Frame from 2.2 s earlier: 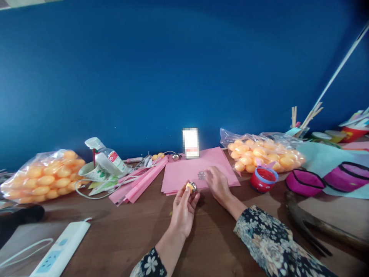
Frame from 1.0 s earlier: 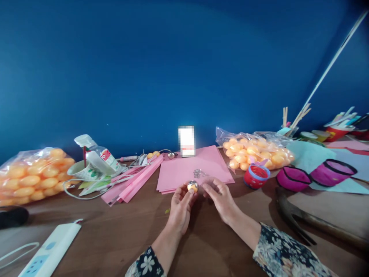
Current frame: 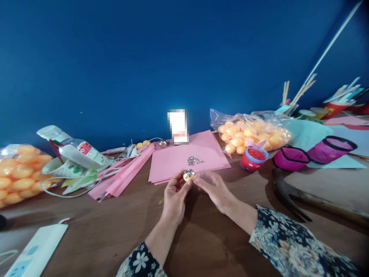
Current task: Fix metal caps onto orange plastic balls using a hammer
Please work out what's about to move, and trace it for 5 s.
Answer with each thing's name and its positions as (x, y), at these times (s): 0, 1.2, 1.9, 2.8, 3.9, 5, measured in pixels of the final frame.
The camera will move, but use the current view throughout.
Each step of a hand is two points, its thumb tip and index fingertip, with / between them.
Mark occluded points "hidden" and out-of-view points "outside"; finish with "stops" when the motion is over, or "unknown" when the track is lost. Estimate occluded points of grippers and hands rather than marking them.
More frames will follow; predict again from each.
right hand: (195, 179)/(195, 181) (195, 179)/(194, 181) (194, 179)/(193, 182) (195, 180)/(195, 181) (194, 179)/(194, 179) (191, 182)/(192, 171)

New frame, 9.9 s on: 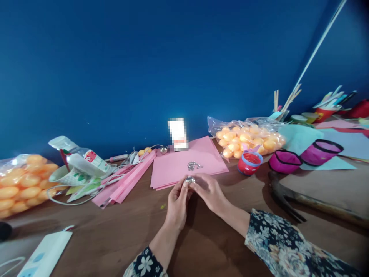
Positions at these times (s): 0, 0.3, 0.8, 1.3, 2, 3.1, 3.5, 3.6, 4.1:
claw hammer with wooden handle: (305, 200) (305, 200) (305, 200) (305, 200) (305, 200) (304, 203) (303, 222) (295, 223) (243, 212)
right hand: (192, 184)/(191, 176) (193, 186)/(192, 174) (194, 184)/(191, 175) (193, 183)/(191, 176) (201, 180)/(195, 180) (321, 212)/(304, 198) (300, 229)/(294, 218) (293, 227)/(276, 215) (237, 208)/(228, 202)

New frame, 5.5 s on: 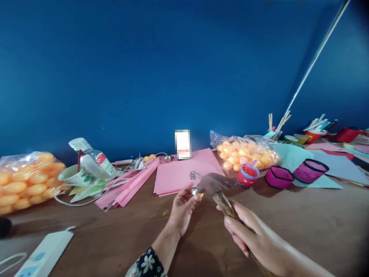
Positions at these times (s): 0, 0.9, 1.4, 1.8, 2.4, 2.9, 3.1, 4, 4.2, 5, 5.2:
claw hammer with wooden handle: (232, 215) (235, 215) (236, 216) (237, 214) (236, 214) (239, 213) (239, 214) (237, 215) (239, 213) stops
left hand: (197, 196)/(193, 185) (196, 195)/(193, 183) (196, 195)/(192, 182) (193, 192)/(192, 182) (193, 192)/(194, 182) (193, 193)/(192, 182) (194, 194)/(193, 183) (193, 193)/(194, 182) (191, 191)/(193, 182) (193, 194)/(194, 184) (193, 193)/(192, 180)
right hand: (227, 214)/(221, 214) (229, 214)/(220, 208) (229, 216)/(220, 209) (231, 215)/(222, 207) (231, 215)/(222, 207) (235, 213)/(225, 203) (233, 213)/(223, 205) (230, 213)/(221, 207) (234, 212)/(223, 202) (232, 213)/(221, 206) (237, 211)/(225, 202)

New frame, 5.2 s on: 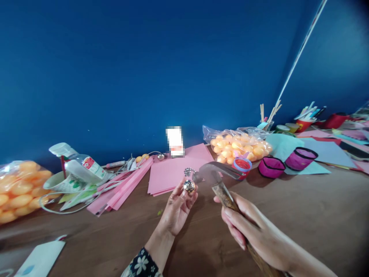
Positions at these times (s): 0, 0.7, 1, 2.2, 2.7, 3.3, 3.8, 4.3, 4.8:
claw hammer with wooden handle: (229, 206) (227, 212) (224, 214) (230, 209) (232, 210) (227, 214) (242, 206) (280, 208) (280, 205)
left hand: (186, 191)/(185, 178) (194, 195)/(188, 183) (195, 196)/(189, 184) (188, 192)/(185, 180) (191, 194)/(187, 184) (190, 193)/(189, 187) (187, 190)/(187, 186) stops
right hand: (227, 206)/(217, 197) (222, 213)/(217, 215) (221, 216)/(220, 225) (225, 209)/(216, 203) (227, 212)/(217, 210) (223, 214)/(218, 220) (249, 219)/(244, 217) (294, 218)/(288, 210) (290, 210)/(283, 202)

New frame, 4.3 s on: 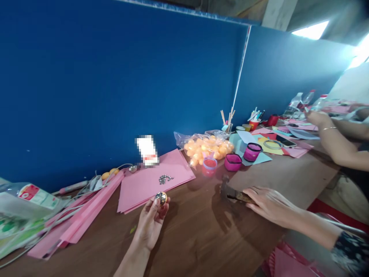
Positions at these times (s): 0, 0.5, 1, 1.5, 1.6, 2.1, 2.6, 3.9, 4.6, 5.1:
orange ball studded with metal caps: (161, 199) (161, 199) (161, 198) (161, 197) (159, 195) (152, 195) (154, 196) (155, 196) (153, 193) (133, 185)
claw hammer with wooden handle: (239, 196) (240, 193) (242, 190) (231, 198) stops
left hand: (160, 199)/(160, 196) (159, 200)/(160, 197) (159, 199)/(160, 197) (156, 200)/(159, 192) (155, 199)/(157, 193) (153, 198)/(153, 190) (153, 197)/(154, 190) (155, 197)/(155, 190) (147, 194)/(145, 187) (129, 185)/(130, 181)
right hand: (249, 202)/(245, 197) (247, 196)/(242, 191) (247, 192)/(239, 183) (170, 204)/(162, 191) (163, 200)/(156, 190) (157, 197)/(151, 191) (178, 176)/(173, 172) (243, 130)/(234, 127) (159, 185)/(157, 185) (160, 186)/(157, 185)

